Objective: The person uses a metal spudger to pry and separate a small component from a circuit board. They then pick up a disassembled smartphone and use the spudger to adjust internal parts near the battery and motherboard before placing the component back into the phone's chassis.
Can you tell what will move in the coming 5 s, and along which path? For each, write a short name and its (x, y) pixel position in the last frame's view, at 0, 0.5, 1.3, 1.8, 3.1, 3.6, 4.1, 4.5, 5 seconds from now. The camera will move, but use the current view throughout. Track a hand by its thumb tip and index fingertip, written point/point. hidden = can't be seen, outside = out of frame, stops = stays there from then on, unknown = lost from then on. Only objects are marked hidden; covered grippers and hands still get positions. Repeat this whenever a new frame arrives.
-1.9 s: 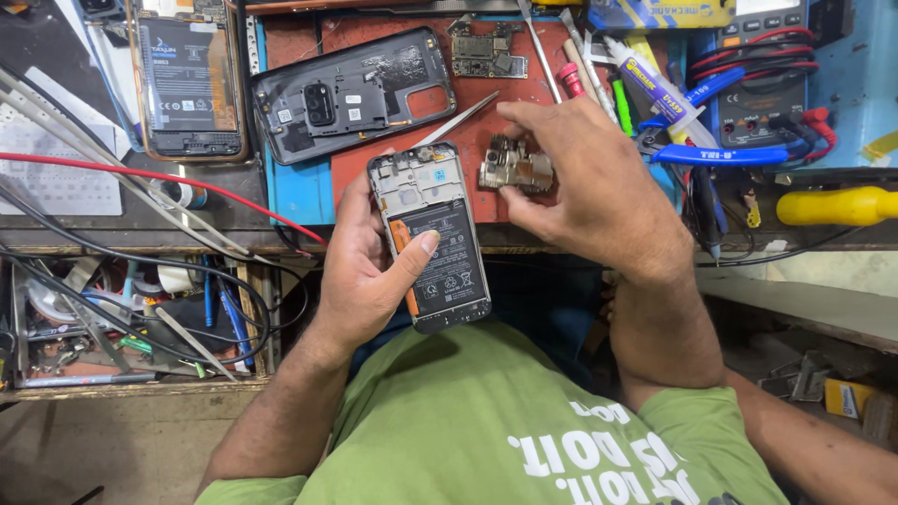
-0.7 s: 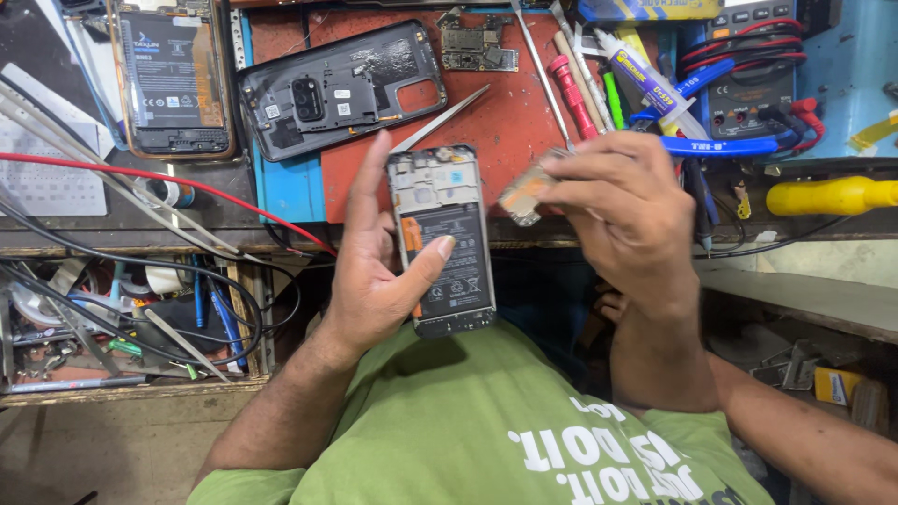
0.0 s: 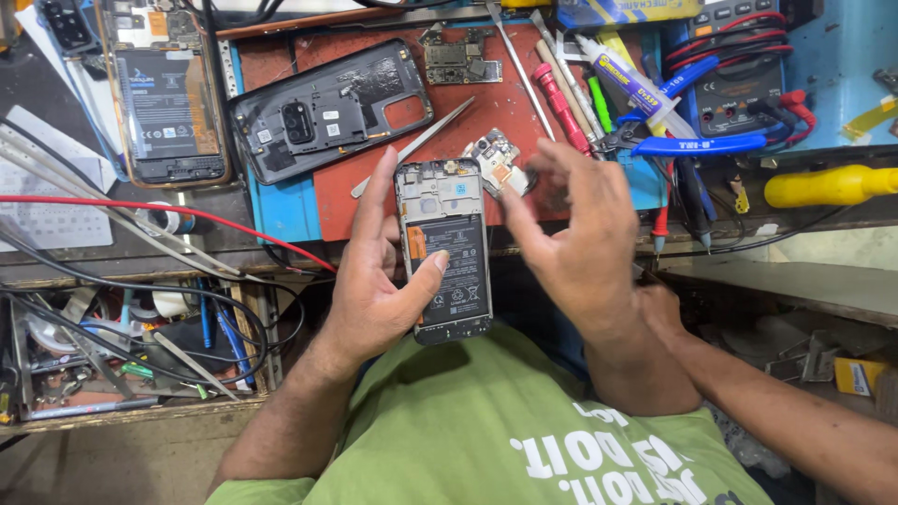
opened smartphone chassis with battery: (445, 251) (446, 254) (461, 269) (460, 271) (488, 318) (487, 310) (471, 304) (463, 307) (477, 306)
phone motherboard with copper patch: (498, 163) (517, 159) (472, 218) (472, 221) (495, 276) (486, 271) (464, 254) (456, 254) (476, 255)
long metal spudger: (522, 74) (522, 74) (522, 74) (522, 74) (522, 74) (522, 74) (522, 74) (578, 138) (652, 261)
left hand: (441, 259)/(389, 153) (439, 264)/(393, 160) (453, 279)/(429, 176) (455, 282)/(430, 178) (473, 303)/(474, 236) (452, 291)/(463, 237) (449, 293)/(436, 223) (460, 275)/(436, 227) (471, 284)/(460, 225)
right hand: (505, 195)/(542, 143) (545, 176)/(548, 158) (518, 218)/(513, 198) (511, 221)/(509, 198) (511, 287)/(514, 244) (576, 241)/(576, 229) (540, 119)/(551, 104) (593, 174)/(597, 146) (583, 243)/(600, 229)

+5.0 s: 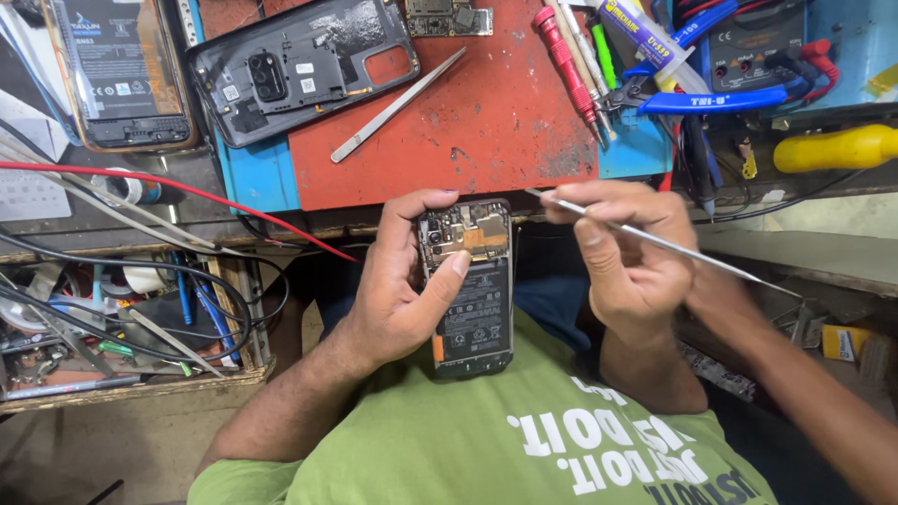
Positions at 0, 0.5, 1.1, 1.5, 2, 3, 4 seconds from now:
opened smartphone chassis with battery: (467, 288) (471, 300) stops
phone motherboard with copper patch: (466, 233) (472, 247) (474, 251) (483, 259) (484, 261) (484, 254) (491, 256)
long metal spudger: (662, 244) (638, 269) (620, 296) (648, 188) (634, 179) (548, 121) (548, 121)
left hand: (460, 264)/(449, 199) (463, 280)/(458, 209) (469, 289)/(465, 211) (475, 293)/(479, 218) (474, 290)/(483, 234) (476, 290)/(449, 188) (466, 292)/(466, 200)
right hand: (584, 220)/(603, 204) (549, 253)/(582, 240) (538, 254)/(563, 252) (561, 227)/(585, 200) (564, 228)/(583, 200) (523, 255)/(523, 227) (524, 254)/(527, 233)

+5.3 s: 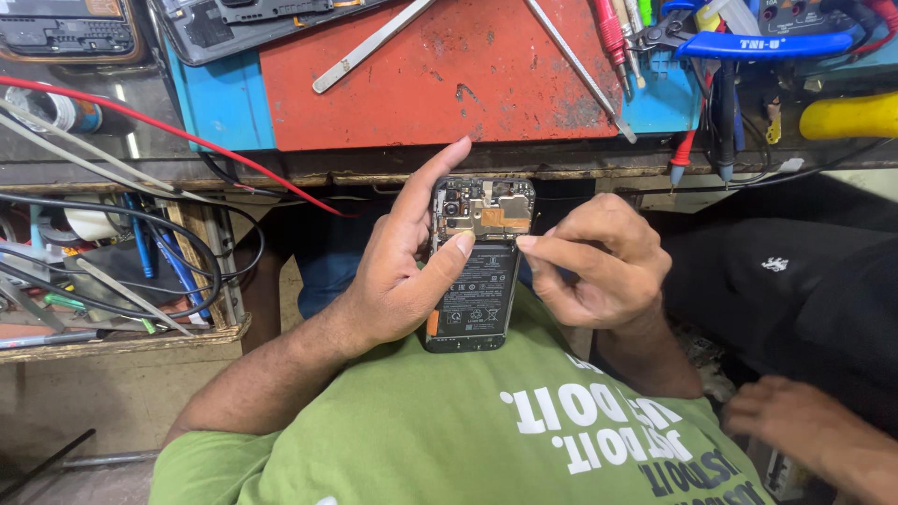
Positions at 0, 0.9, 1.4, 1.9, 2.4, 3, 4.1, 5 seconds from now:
left hand: (463, 241)/(461, 146) (473, 251)/(471, 152) (494, 250)/(479, 152) (496, 258)/(466, 145) (494, 263)/(466, 147) stops
right hand: (533, 246)/(531, 239) (533, 241)/(540, 203) (526, 251)/(533, 216) (528, 254)/(531, 213) (527, 253)/(533, 214) (525, 249)/(534, 214) (533, 274)/(511, 248) (535, 274)/(513, 249)

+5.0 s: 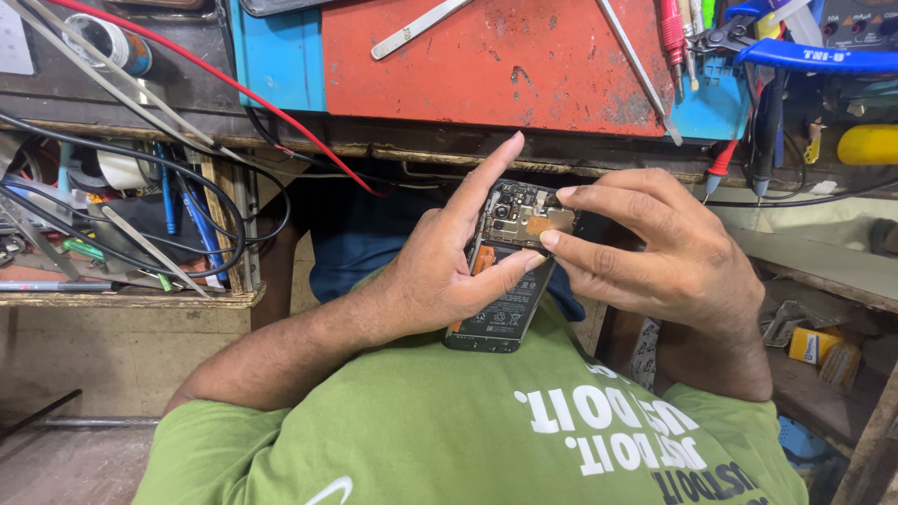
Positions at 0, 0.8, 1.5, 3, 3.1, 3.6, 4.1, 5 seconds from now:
opened smartphone chassis with battery: (508, 267) (507, 267) (508, 255) (498, 155) (497, 155) (494, 156) (493, 162) (524, 198)
phone motherboard with copper patch: (529, 216) (532, 218) (521, 194) (506, 49) (504, 49) (502, 52) (504, 57) (549, 134)
long metal spudger: (634, 59) (634, 59) (634, 59) (764, 117) (742, 107) (674, 94) (753, 108) (637, 55)
left hand: (528, 263)/(513, 136) (531, 266)/(512, 136) (499, 222)/(504, 123) (484, 67)/outside (485, 65)/outside (485, 69)/outside (490, 82)/outside (538, 153)/outside
right hand: (566, 271)/(552, 244) (562, 269)/(549, 243) (565, 246)/(549, 215) (690, 97)/(714, 91) (651, 95)/(674, 89) (603, 96)/(619, 88) (686, 92)/(723, 70) (568, 108)/(570, 107)

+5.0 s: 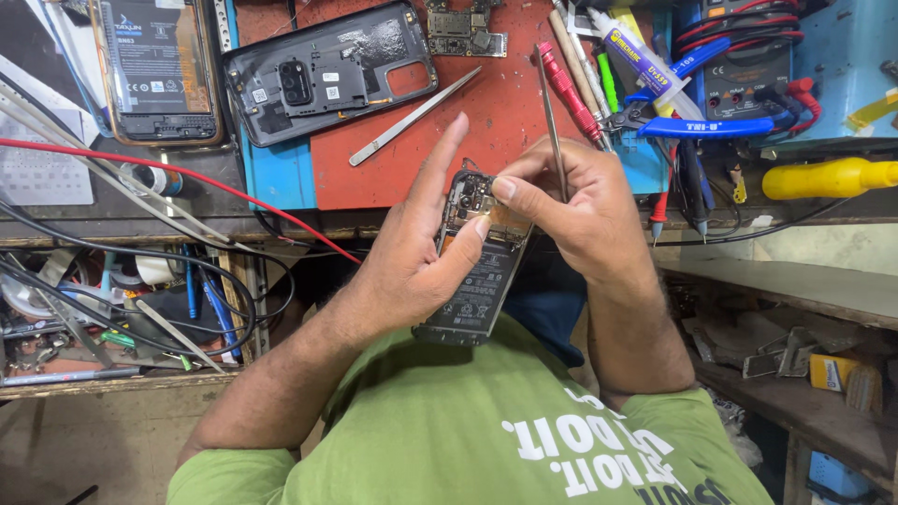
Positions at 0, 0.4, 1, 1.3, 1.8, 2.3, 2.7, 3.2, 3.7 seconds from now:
opened smartphone chassis with battery: (477, 258) (457, 263) (462, 230) (470, 227) (471, 228) (458, 234) stops
phone motherboard with copper patch: (491, 209) (487, 210) (456, 177) (467, 178) (472, 180) (458, 185) (464, 187) (471, 196) (465, 195)
long metal spudger: (554, 143) (539, 145) (552, 112) stops
left hand: (482, 224)/(458, 116) (457, 194)/(479, 146) (452, 202)/(449, 163) (462, 206)/(457, 158) (464, 207)/(461, 156) (465, 216)/(449, 160) (472, 219)/(455, 163) (475, 228)/(456, 170) (473, 227)/(455, 171)
right hand: (504, 188)/(507, 187) (503, 192)/(499, 188) (566, 141)/(574, 97) (496, 212)/(512, 124) (487, 206)/(511, 127) (518, 223)/(518, 158) (507, 217)/(513, 163) (502, 218)/(521, 169) (501, 224)/(514, 173)

